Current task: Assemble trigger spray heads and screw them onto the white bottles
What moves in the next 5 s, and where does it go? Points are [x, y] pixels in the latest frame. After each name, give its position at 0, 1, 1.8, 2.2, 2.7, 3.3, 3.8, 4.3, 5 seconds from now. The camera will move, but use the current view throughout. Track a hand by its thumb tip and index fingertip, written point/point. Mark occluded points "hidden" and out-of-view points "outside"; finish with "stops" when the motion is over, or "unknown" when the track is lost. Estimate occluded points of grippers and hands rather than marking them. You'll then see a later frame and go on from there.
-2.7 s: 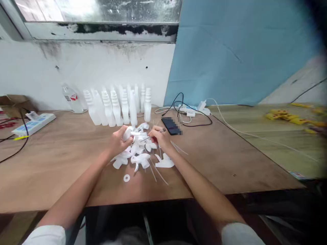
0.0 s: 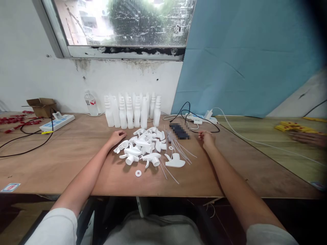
white trigger spray head: [121, 146] [124, 145] [142, 142] [143, 143] [143, 145] [142, 144] [137, 136] [133, 138] [134, 138]
white ring gasket: [138, 174] [138, 174] [146, 139] hidden hidden hidden hidden hidden hidden
thin translucent dip tube: hidden hidden hidden hidden hidden hidden hidden [181, 151] [175, 127]
left hand: [127, 134]/[127, 135] [124, 147]/[129, 141] [144, 145]/[146, 139] [144, 145]/[147, 139] [145, 148]/[148, 142] [145, 146]/[148, 141] [136, 134]/[142, 131] [133, 136]/[135, 133] [136, 135]/[138, 134]
right hand: [201, 132]/[200, 132] [141, 168]/[134, 167] [151, 142]/[147, 141] [150, 142]/[147, 141] [148, 145]/[148, 146] [151, 147]/[145, 147] [176, 140]/[175, 141] [179, 145]/[178, 146] [175, 132]/[175, 134]

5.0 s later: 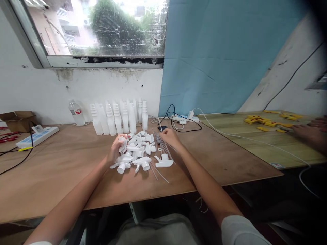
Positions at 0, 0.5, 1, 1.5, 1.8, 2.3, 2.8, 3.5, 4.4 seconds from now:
white trigger spray head: [123, 144] [126, 145] [129, 145] [132, 147] [134, 148] stops
thin translucent dip tube: [161, 129] [160, 128] [158, 125] [155, 122] [173, 116] [166, 120] [148, 123] [146, 126] [134, 117]
right hand: [162, 134]/[162, 136] [133, 144]/[132, 141] [131, 146]/[132, 144] [151, 126]/[149, 131] [163, 122]/[158, 128] [154, 129]/[151, 134] [137, 143]/[138, 145] [136, 146]/[137, 148] [139, 148]/[133, 145]

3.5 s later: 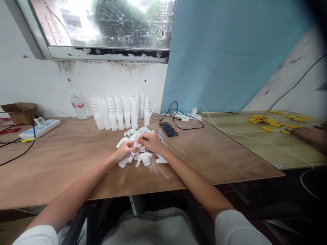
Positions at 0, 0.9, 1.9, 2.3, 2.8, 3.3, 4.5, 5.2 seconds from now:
white trigger spray head: [136, 146] [136, 144] [159, 137] [167, 130] [181, 121] [168, 123] [153, 118] [151, 126]
white plastic bottle: [98, 115] [98, 115] [91, 117] [90, 118] [111, 127] [124, 128] [148, 161] [150, 167]
thin translucent dip tube: [148, 121] [136, 112] [152, 119] [147, 122] [146, 122] [147, 125] hidden hidden
left hand: [141, 149]/[142, 147] [142, 143]/[141, 132] [97, 127]/[89, 126] [96, 129]/[88, 123] [106, 133]/[106, 124] [119, 134]/[118, 125] [138, 175]/[151, 161] [153, 125]/[156, 116]
right hand: [138, 141]/[139, 144] [141, 143]/[134, 140] [150, 134]/[151, 130] [152, 129]/[154, 126] [169, 120]/[166, 122] [156, 125]/[154, 124] [153, 129]/[146, 130] [154, 140]/[143, 141]

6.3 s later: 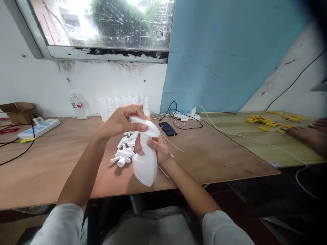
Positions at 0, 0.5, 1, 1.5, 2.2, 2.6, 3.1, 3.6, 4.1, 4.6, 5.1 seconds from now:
white trigger spray head: [147, 127] [146, 127] [147, 127] [148, 127] [147, 129] [147, 129] [150, 128] [117, 114] [74, 98] [135, 108] [148, 120]
white plastic bottle: [145, 164] [145, 164] [145, 163] [145, 163] [146, 164] [145, 164] [146, 165] [127, 155] [86, 131] [140, 153] [142, 162]
left hand: [148, 130]/[144, 124] [147, 130]/[144, 124] [149, 130]/[144, 125] [149, 131]/[145, 125] [148, 130]/[145, 126] [148, 130]/[144, 127] [150, 130]/[147, 126] [118, 115]/[117, 110] [79, 96]/[74, 87] [136, 102]/[133, 104] [52, 65]/[72, 78]
right hand: [149, 140]/[140, 135] [148, 139]/[140, 135] [146, 141]/[140, 134] [150, 137]/[141, 138] [145, 141]/[140, 136] [146, 141]/[138, 135] [145, 141]/[141, 140] [136, 166]/[129, 133] [155, 128]/[152, 126] [134, 121]/[122, 119] [140, 132]/[137, 130]

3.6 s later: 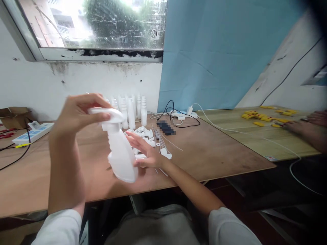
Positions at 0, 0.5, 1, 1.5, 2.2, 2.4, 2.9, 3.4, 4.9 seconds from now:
white trigger spray head: [108, 116] [67, 102] [128, 109] [143, 121] [160, 110] [158, 111] [63, 91] [62, 104] [64, 104]
white plastic bottle: [122, 157] [81, 135] [136, 154] [139, 163] [143, 150] [143, 149] [78, 118] [76, 128] [78, 128]
left hand: [113, 117]/[112, 111] [73, 99]/[68, 90] [131, 103]/[129, 105] [43, 69]/[65, 81] [146, 135]/[144, 135] [155, 139]/[148, 134] [82, 109]/[71, 107] [83, 124]/[69, 124] [117, 166]/[124, 161]
right hand: [133, 168]/[126, 134] [152, 127]/[149, 126] [129, 122]/[118, 121] [137, 133]/[134, 131] [163, 113]/[149, 112] [163, 113]/[147, 110] [163, 121]/[163, 113] [163, 123]/[165, 114] [157, 146]/[159, 145]

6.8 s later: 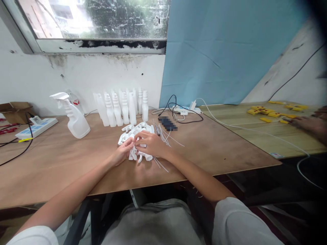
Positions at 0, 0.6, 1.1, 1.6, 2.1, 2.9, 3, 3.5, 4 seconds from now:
white ring gasket: hidden [135, 139] [133, 141] [131, 143] [131, 145] [132, 146] stops
thin translucent dip tube: hidden hidden [176, 141] [168, 117] [158, 122] [152, 129] [155, 138] [160, 149] [163, 155]
left hand: [134, 143]/[135, 144] [133, 146]/[136, 139] [132, 142]/[127, 135] [139, 150]/[134, 145] [140, 151]/[135, 147] [140, 151]/[136, 148] stops
right hand: [136, 146]/[136, 148] [135, 140]/[136, 142] [165, 135]/[161, 135] [162, 121]/[162, 121] [145, 132]/[146, 130] [135, 141]/[134, 143] [136, 141]/[134, 143] [138, 143]/[139, 146] [137, 145]/[139, 148]

